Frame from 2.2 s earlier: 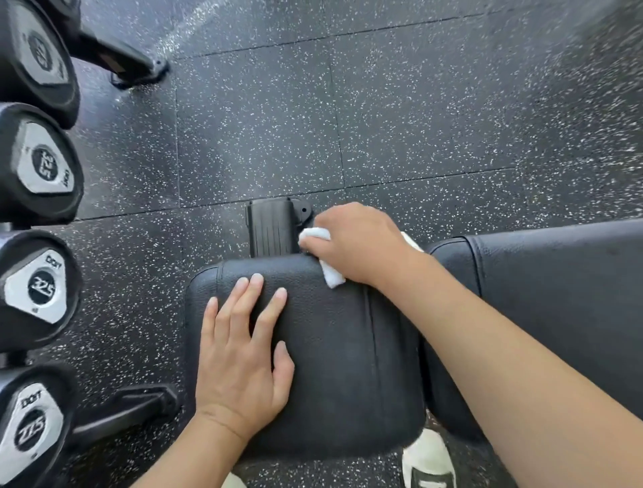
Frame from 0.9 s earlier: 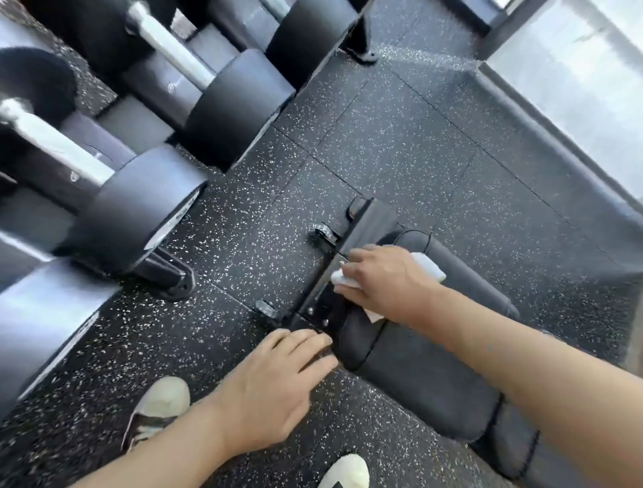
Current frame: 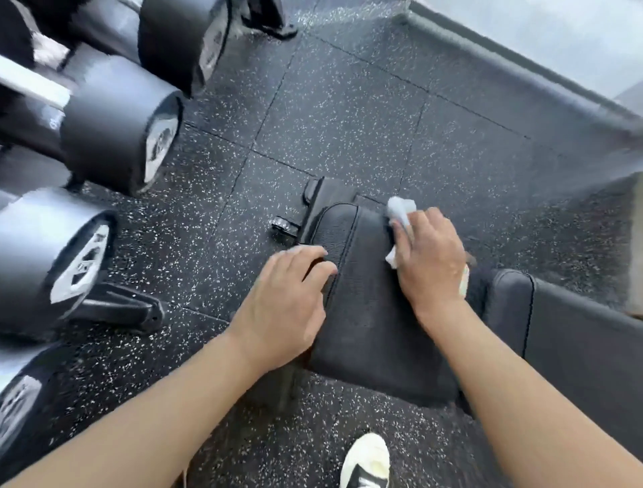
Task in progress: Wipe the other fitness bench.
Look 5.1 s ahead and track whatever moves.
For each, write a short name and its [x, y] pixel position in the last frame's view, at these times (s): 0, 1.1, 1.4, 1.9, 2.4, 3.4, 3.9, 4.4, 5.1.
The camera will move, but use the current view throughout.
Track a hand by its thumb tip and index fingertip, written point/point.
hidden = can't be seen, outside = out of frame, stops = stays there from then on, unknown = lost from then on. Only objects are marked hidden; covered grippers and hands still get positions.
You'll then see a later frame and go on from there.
white cleaning cloth: [404, 226] [459, 319] [460, 347] [426, 341] [452, 417] [395, 368] [477, 270] [460, 345] [468, 335]
left hand: [316, 296]/[326, 272] [421, 272]/[435, 243] [419, 279]/[437, 248] [377, 322]/[414, 301] [378, 320]/[415, 300] [374, 318]/[412, 296] [372, 319]/[411, 295] [373, 322]/[408, 298] [418, 318]/[429, 293]
right hand: [400, 220]/[412, 230] [453, 324]/[458, 324] [454, 347]/[455, 354] [412, 344]/[421, 352] [462, 427]/[454, 417] [380, 372]/[386, 381] [482, 262]/[489, 261] [454, 353]/[458, 352] [464, 350]/[466, 341]

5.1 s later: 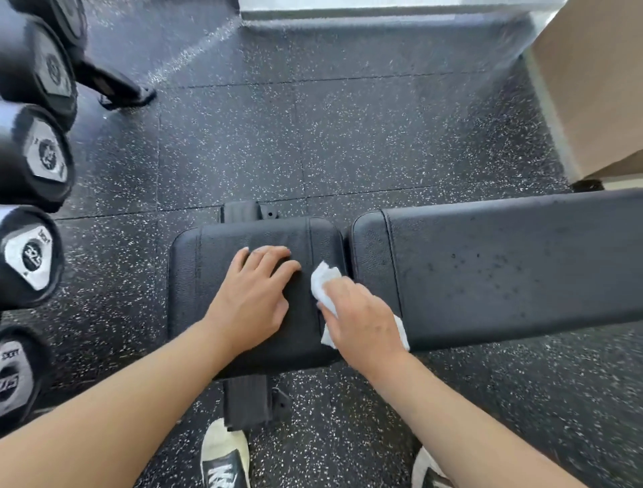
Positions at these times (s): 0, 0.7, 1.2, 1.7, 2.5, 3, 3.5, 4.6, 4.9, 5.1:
white cleaning cloth: [328, 289] [360, 202] [370, 267] [392, 290] [387, 292] [396, 231] [510, 288] [424, 311] [515, 299] [473, 286]
left hand: [276, 296]/[288, 269] [328, 258]/[330, 227] [327, 258]/[330, 226] [328, 258]/[330, 226] [330, 257]/[330, 228] [340, 262]/[356, 233] [417, 247]/[419, 218] stops
right hand: [325, 303]/[331, 294] [353, 192]/[366, 202] [365, 272]/[381, 273] [391, 294]/[408, 302] [384, 301]/[401, 304] [388, 233]/[401, 235] [504, 289]/[518, 301] [425, 311]/[430, 317] [508, 300]/[523, 310] [465, 283]/[475, 294]

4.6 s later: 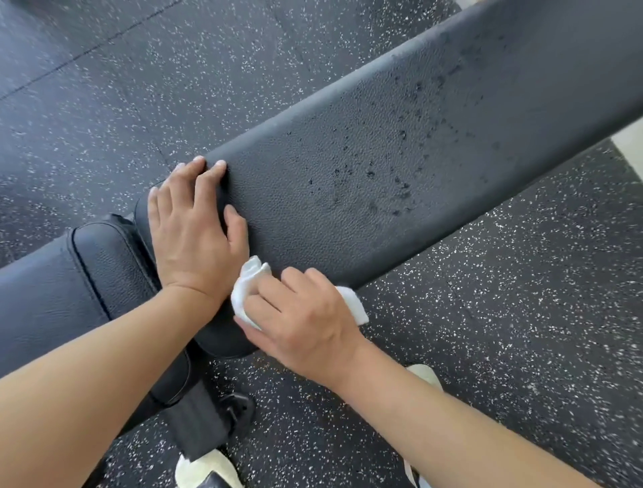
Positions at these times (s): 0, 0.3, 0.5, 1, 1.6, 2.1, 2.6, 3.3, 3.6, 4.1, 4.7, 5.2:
white cleaning cloth: [251, 292] [370, 221] [311, 227] [235, 127] [242, 140] [321, 240] [263, 123] [272, 139] [297, 240] [296, 199] [357, 217] [489, 156]
left hand: [229, 208]/[215, 165] [230, 207]/[214, 166] [229, 208]/[214, 166] [229, 208]/[215, 167] [228, 210]/[215, 166] [230, 208]/[213, 167] [231, 209]/[214, 167] [230, 209]/[212, 167] [230, 207]/[215, 168] [234, 213]/[245, 168] [277, 192]/[255, 158] [277, 193]/[255, 159]
right hand: [249, 292]/[267, 294] [361, 225]/[384, 230] [298, 228]/[318, 236] [214, 115]/[237, 119] [230, 138]/[250, 142] [319, 244]/[346, 252] [253, 120]/[274, 126] [255, 134]/[288, 152] [286, 244]/[317, 253] [283, 202]/[306, 207] [346, 217]/[368, 234] [485, 148]/[499, 168]

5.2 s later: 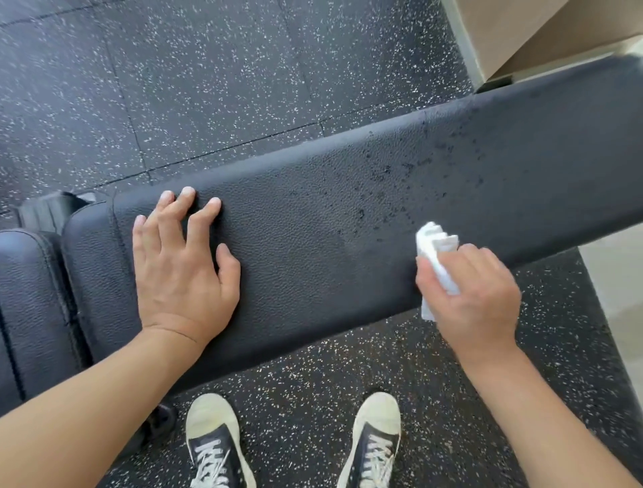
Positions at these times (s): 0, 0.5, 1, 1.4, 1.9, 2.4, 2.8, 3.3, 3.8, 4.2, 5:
white cleaning cloth: [436, 256] [257, 281] [348, 263] [260, 167] [273, 268] [315, 155] [291, 217] [276, 237] [308, 131] [288, 264] [325, 265]
left hand: [221, 244]/[207, 203] [219, 247]/[205, 202] [219, 244]/[204, 203] [220, 246]/[205, 202] [219, 246]/[206, 202] [219, 245]/[206, 203] [220, 246]/[206, 204] [219, 245]/[206, 203] [219, 245]/[206, 203] [220, 245]/[206, 203] [242, 263]/[270, 211]
right hand: [434, 247]/[443, 268] [253, 282]/[272, 301] [337, 256]/[352, 275] [247, 166]/[268, 179] [258, 269]/[280, 286] [305, 147]/[326, 165] [280, 218]/[303, 230] [269, 242]/[294, 245] [293, 117]/[318, 139] [283, 268]/[310, 276] [314, 266]/[340, 275]

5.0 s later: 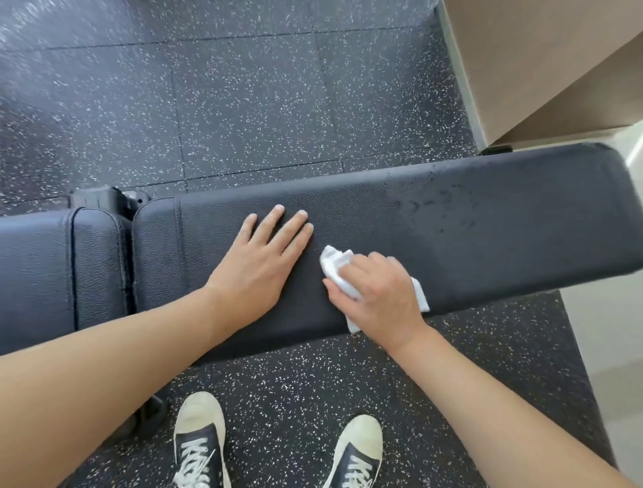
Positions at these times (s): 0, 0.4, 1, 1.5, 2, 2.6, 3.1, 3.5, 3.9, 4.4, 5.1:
white cleaning cloth: [341, 272] [376, 224] [451, 261] [473, 269] [375, 249] [421, 272] [383, 176] [371, 166] [405, 244] [376, 151] [423, 172]
left hand: [274, 261]/[301, 224] [340, 213]/[351, 184] [347, 213]/[356, 186] [347, 214]/[355, 188] [343, 214]/[352, 186] [348, 214]/[352, 186] [346, 215]/[351, 187] [346, 216]/[348, 187] [345, 216]/[348, 186] [348, 215]/[350, 186] [350, 213]/[352, 187]
right hand: [332, 271]/[351, 282] [365, 222]/[379, 238] [445, 255]/[449, 274] [471, 263]/[473, 273] [371, 249]/[375, 264] [412, 270]/[426, 288] [374, 173]/[388, 189] [365, 160]/[377, 175] [398, 238]/[413, 259] [366, 141]/[382, 154] [418, 163]/[426, 180]

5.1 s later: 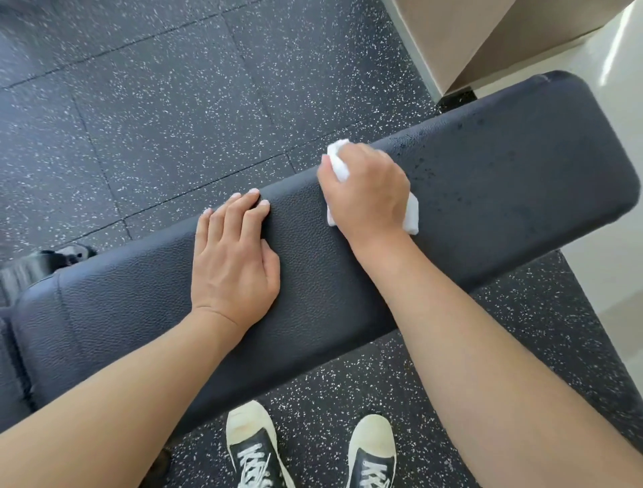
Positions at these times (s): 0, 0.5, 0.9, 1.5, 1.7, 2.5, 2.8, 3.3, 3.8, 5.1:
white cleaning cloth: [341, 168] [406, 277] [368, 162] [391, 282] [370, 246] [250, 187] [191, 285] [398, 235] [508, 227] [431, 249]
left hand: [263, 242]/[261, 207] [261, 243]/[260, 207] [262, 244]/[260, 208] [262, 244]/[259, 207] [262, 242]/[259, 205] [215, 259]/[209, 217] [160, 299]/[158, 253] [283, 228]/[282, 194] [360, 182]/[332, 153] [359, 182]/[331, 154]
right hand: [331, 158]/[346, 177] [411, 271]/[409, 293] [358, 153]/[370, 175] [385, 275]/[397, 305] [365, 238]/[377, 266] [244, 182]/[260, 199] [182, 291]/[209, 299] [389, 234]/[410, 250] [503, 223]/[510, 243] [424, 252]/[444, 258]

